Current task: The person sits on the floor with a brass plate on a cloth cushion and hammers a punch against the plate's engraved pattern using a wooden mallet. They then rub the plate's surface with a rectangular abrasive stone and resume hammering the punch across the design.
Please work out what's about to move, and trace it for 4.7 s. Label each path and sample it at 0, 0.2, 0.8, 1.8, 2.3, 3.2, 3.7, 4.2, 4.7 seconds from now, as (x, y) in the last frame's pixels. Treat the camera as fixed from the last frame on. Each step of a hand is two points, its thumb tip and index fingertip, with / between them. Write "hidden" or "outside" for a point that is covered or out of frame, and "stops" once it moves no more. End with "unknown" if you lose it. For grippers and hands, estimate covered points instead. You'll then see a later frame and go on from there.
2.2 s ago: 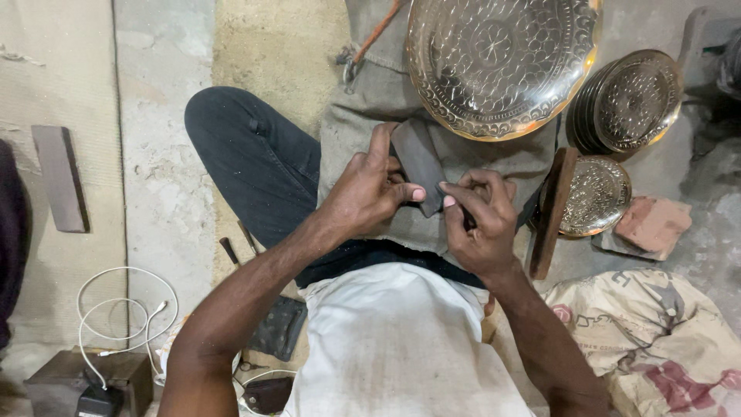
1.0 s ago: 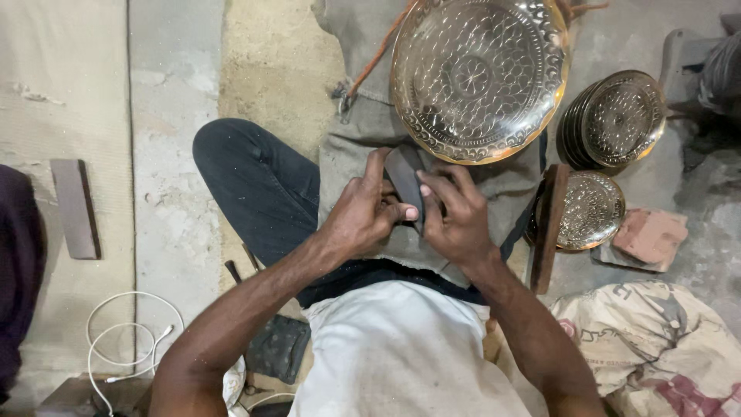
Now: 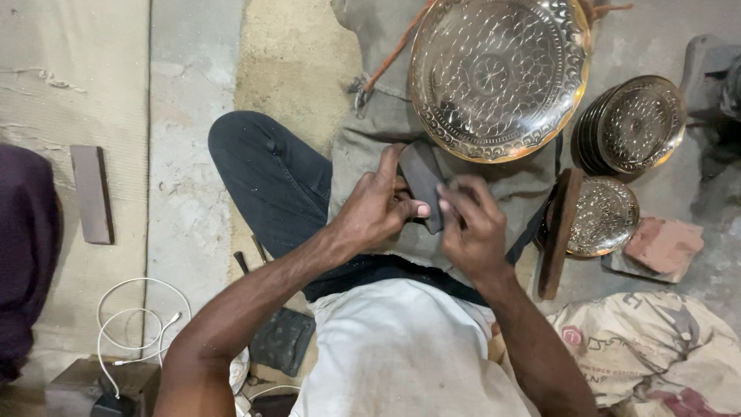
dark grey sharpening stone: (424, 185) (424, 187) (415, 176) (420, 183) (417, 178) (421, 184) (407, 170) (417, 184) (410, 180)
right hand: (445, 208)/(440, 190) (444, 210)/(439, 193) (442, 204)/(437, 186) (447, 206)/(441, 187) (443, 196)/(439, 180) (443, 215)/(436, 195) (436, 214)/(427, 190) (436, 220)/(428, 204) (433, 214)/(426, 198)

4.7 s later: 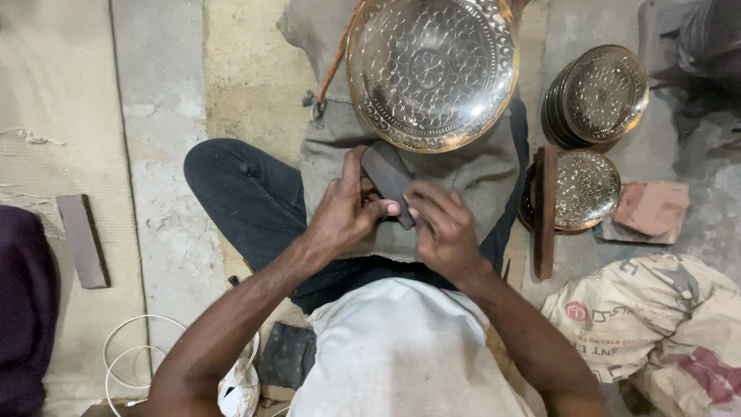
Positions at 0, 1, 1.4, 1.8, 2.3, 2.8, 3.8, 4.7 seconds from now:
dark grey sharpening stone: (389, 181) (391, 182) (391, 184) (389, 182) (381, 173) (398, 178) (403, 183) (406, 184)
small steel punch: hidden hidden hidden hidden hidden (450, 208) (430, 202) (426, 204)
right hand: (416, 211)/(407, 196) (421, 216)/(410, 199) (423, 212)/(412, 199) (420, 208)/(410, 194) (414, 202)/(402, 184) (440, 208)/(435, 192) (440, 220)/(439, 213) (432, 209)/(429, 204)

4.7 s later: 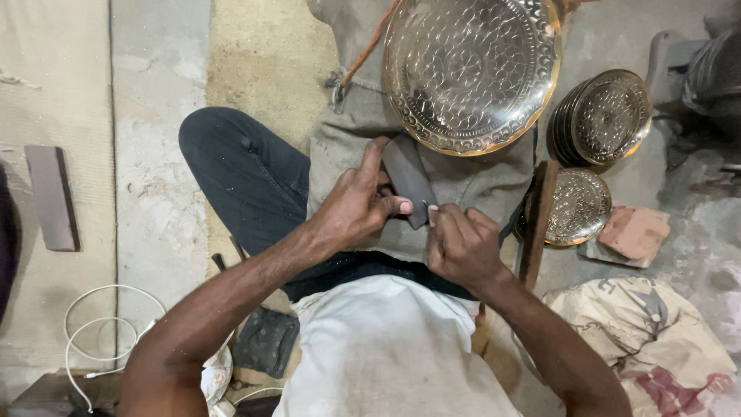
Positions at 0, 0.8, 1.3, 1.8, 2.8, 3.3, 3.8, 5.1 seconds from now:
dark grey sharpening stone: (409, 181) (401, 171) (408, 180) (404, 179) (407, 179) (397, 170) (403, 179) (399, 176)
right hand: (431, 210)/(430, 204) (432, 202)/(431, 196) (432, 205)/(430, 198) (433, 199)/(431, 193) (429, 204)/(425, 195) (425, 201)/(423, 192) (427, 203)/(421, 190) (424, 202)/(418, 183)

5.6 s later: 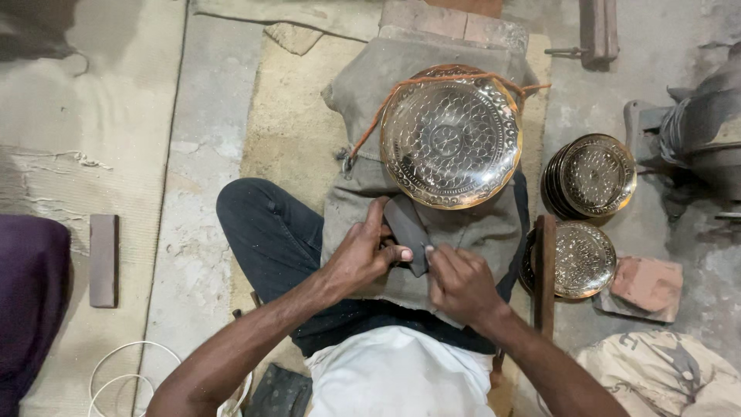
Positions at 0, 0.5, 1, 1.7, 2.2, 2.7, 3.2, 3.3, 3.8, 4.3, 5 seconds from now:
dark grey sharpening stone: (406, 233) (397, 222) (407, 234) (409, 234) (402, 223) (202, 273) (246, 278) stops
large engraved brass plate: (449, 138) (449, 138) (449, 138) (449, 138) (449, 138) (449, 138) (445, 131) (442, 138) (424, 201) stops
orange cord: (438, 79) (438, 79) (438, 79) (438, 79) (438, 79) (438, 79) (438, 79) (438, 79) (445, 123) (448, 161) (469, 141)
left hand: (411, 251)/(391, 201) (408, 249)/(389, 198) (407, 251)/(389, 202) (408, 251)/(389, 200) (415, 247)/(394, 190) (218, 268)/(185, 218) (257, 186)/(239, 148) (311, 149)/(301, 109) (385, 153)/(390, 130) (382, 140)/(379, 129) (416, 130)/(420, 125)
right hand: (433, 258)/(426, 244) (427, 257)/(421, 235) (432, 263)/(423, 243) (428, 261)/(422, 241) (432, 240)/(431, 238) (550, 187)/(554, 182) (491, 156)/(495, 142) (487, 171)/(491, 158) (459, 129)/(452, 104) (522, 146)/(534, 172) (531, 160)/(530, 195)

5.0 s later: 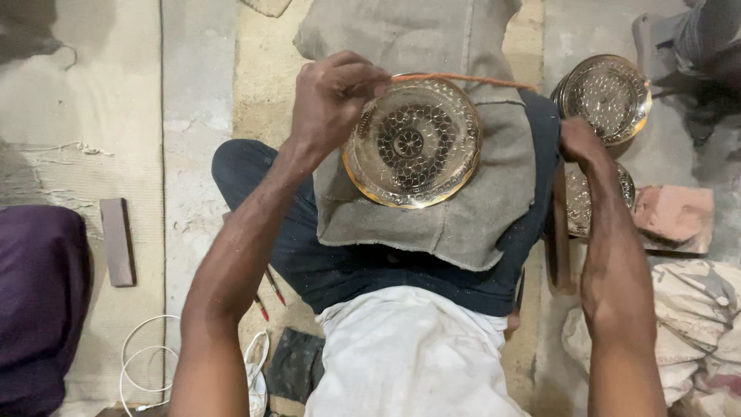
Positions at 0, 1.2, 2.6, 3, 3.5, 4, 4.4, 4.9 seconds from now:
small steel punch: hidden (387, 125) (373, 150) (384, 145) (426, 156) (426, 155) stops
orange cord: (457, 78) (424, 96) stops
wooden bar mallet: (559, 229) (559, 229) (558, 207) (558, 211) (596, 179) (508, 208) (511, 209) (502, 208)
left hand: (396, 69)/(400, 63) (387, 153)/(391, 141) (387, 172)/(381, 146) (400, 164)/(394, 133) (409, 178)/(427, 151) (406, 174)/(429, 152) (403, 176)/(431, 148) (413, 175)/(428, 148)
right hand: (531, 95)/(533, 134) (522, 118)/(539, 74) (525, 252)/(546, 231) (554, 233)/(571, 234) (540, 239)/(560, 224) (509, 264)/(510, 248) (510, 265)/(509, 252) (498, 260)/(513, 247)

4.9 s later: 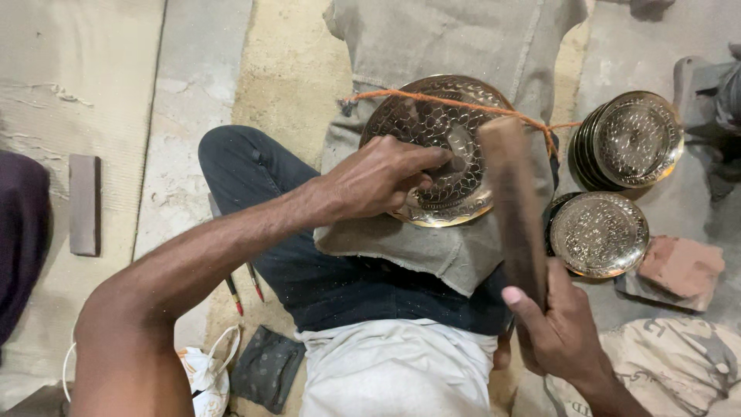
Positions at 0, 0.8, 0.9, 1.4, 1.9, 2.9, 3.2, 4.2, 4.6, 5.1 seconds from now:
small steel punch: (447, 161) (448, 157) (451, 161) (452, 161) (454, 153) (456, 155) (459, 156) (458, 150) (438, 147) (427, 151)
wooden bar mallet: (518, 237) (510, 245) (564, 232) (549, 232) (567, 225) (580, 225) (541, 235) (533, 229) (637, 166) (644, 123)
left hand: (425, 184)/(447, 159) (417, 180)/(453, 156) (418, 180)/(453, 156) (422, 180)/(450, 162) (422, 174)/(453, 154) (423, 173)/(456, 156) (426, 173)/(457, 156) (432, 162)/(466, 147) (430, 167)/(444, 140) (405, 171)/(432, 144)
right hand: (499, 290)/(516, 276) (512, 290)/(521, 271) (515, 287)/(523, 269) (515, 291)/(524, 270) (547, 287)/(557, 266) (526, 291)/(540, 270) (520, 292)/(532, 272) (540, 291)/(569, 283) (560, 227)/(601, 207) (561, 181)/(604, 141)

